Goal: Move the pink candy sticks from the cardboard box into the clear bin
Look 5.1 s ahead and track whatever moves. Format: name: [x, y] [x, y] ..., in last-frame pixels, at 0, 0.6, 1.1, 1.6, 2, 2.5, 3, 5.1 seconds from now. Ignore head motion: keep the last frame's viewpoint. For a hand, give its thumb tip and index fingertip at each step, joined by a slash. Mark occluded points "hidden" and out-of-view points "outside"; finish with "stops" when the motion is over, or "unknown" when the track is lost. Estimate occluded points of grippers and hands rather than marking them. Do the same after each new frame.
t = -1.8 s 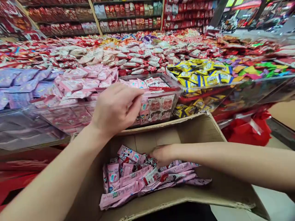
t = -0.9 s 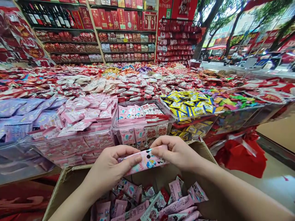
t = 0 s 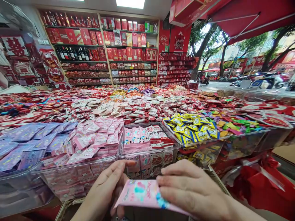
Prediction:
pink Mickey candy packet: [150, 196] [141, 134] [142, 134] [141, 135] hidden hidden hidden hidden
left hand: [130, 162]/[135, 165] [138, 173]/[139, 175] [139, 175]/[140, 176] [139, 175]/[140, 176] [140, 174]/[140, 176] [137, 175]/[138, 175] [144, 179]/[145, 176] [141, 191]/[148, 181]
right hand: [176, 202]/[160, 189] [144, 129]/[144, 131] [147, 132]/[140, 133] [140, 135]/[136, 132] [126, 142]/[126, 135] [123, 140]/[123, 140] outside [165, 138]/[162, 140]

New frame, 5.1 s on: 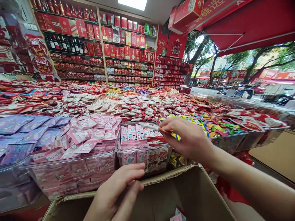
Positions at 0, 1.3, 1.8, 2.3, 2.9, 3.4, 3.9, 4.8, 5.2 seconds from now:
white and red candy packet: hidden hidden hidden hidden outside outside [153, 172] [151, 134] [151, 134]
left hand: [139, 184]/[146, 175] [138, 181]/[145, 182] [148, 184]/[151, 179] [149, 185]/[152, 180] [145, 185]/[150, 179] [153, 193]/[148, 171] [136, 167]/[132, 156] [138, 175]/[140, 176] [137, 176]/[139, 176]
right hand: [164, 135]/[161, 136] [158, 167]/[160, 171] unknown

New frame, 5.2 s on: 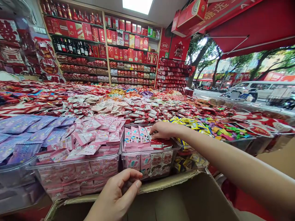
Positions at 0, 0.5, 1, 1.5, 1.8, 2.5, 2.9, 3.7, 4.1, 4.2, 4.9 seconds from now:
pink Mickey candy packet: hidden hidden hidden hidden hidden hidden hidden outside [162, 156] [148, 134] [136, 135]
left hand: [142, 180]/[144, 180] [142, 181]/[143, 179] [152, 137]/[156, 131] [151, 132]/[153, 133] [149, 132]/[154, 132] [144, 204]/[156, 205] [139, 199]/[148, 194] [136, 180]/[132, 173] [130, 175]/[129, 171] [133, 179]/[132, 176] [134, 184]/[135, 183]
right hand: [153, 138]/[151, 136] [158, 139]/[155, 135] [159, 133]/[154, 134] [160, 133]/[156, 134] [162, 131]/[160, 133] outside outside outside [174, 173]/[166, 168] [159, 143]/[154, 140] [142, 140]/[137, 139]

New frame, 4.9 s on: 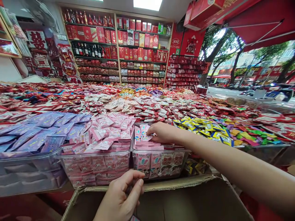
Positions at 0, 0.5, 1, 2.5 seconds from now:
pink Mickey candy packet: [146, 133] [144, 131] [156, 133] [156, 133]
left hand: [145, 180]/[145, 179] [144, 183]/[146, 179] outside [157, 192]/[153, 207]
right hand: [152, 138]/[146, 136] [151, 131]/[145, 133] outside [184, 178]/[187, 193]

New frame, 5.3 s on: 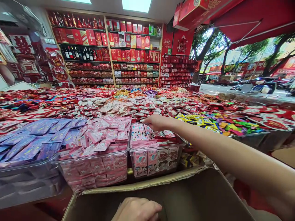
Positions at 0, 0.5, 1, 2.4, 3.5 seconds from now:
pink Mickey candy packet: hidden hidden hidden [163, 210] [154, 119]
right hand: [150, 125]/[142, 126] [162, 185]/[152, 193] outside [182, 215]/[172, 211] [161, 121]/[155, 118]

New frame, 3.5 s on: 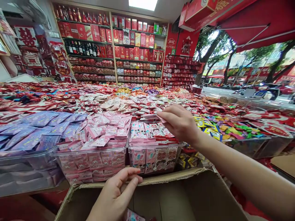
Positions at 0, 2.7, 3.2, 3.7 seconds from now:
pink Mickey candy packet: [154, 117] [152, 129] stops
white and red candy packet: hidden [157, 196] [153, 172] [146, 182]
left hand: [140, 178]/[142, 173] [152, 200]/[147, 167] [149, 182]/[140, 164] [133, 171]/[133, 161]
right hand: [162, 119]/[156, 116] [157, 199]/[155, 201] [164, 161]/[158, 158] [171, 176]/[163, 172]

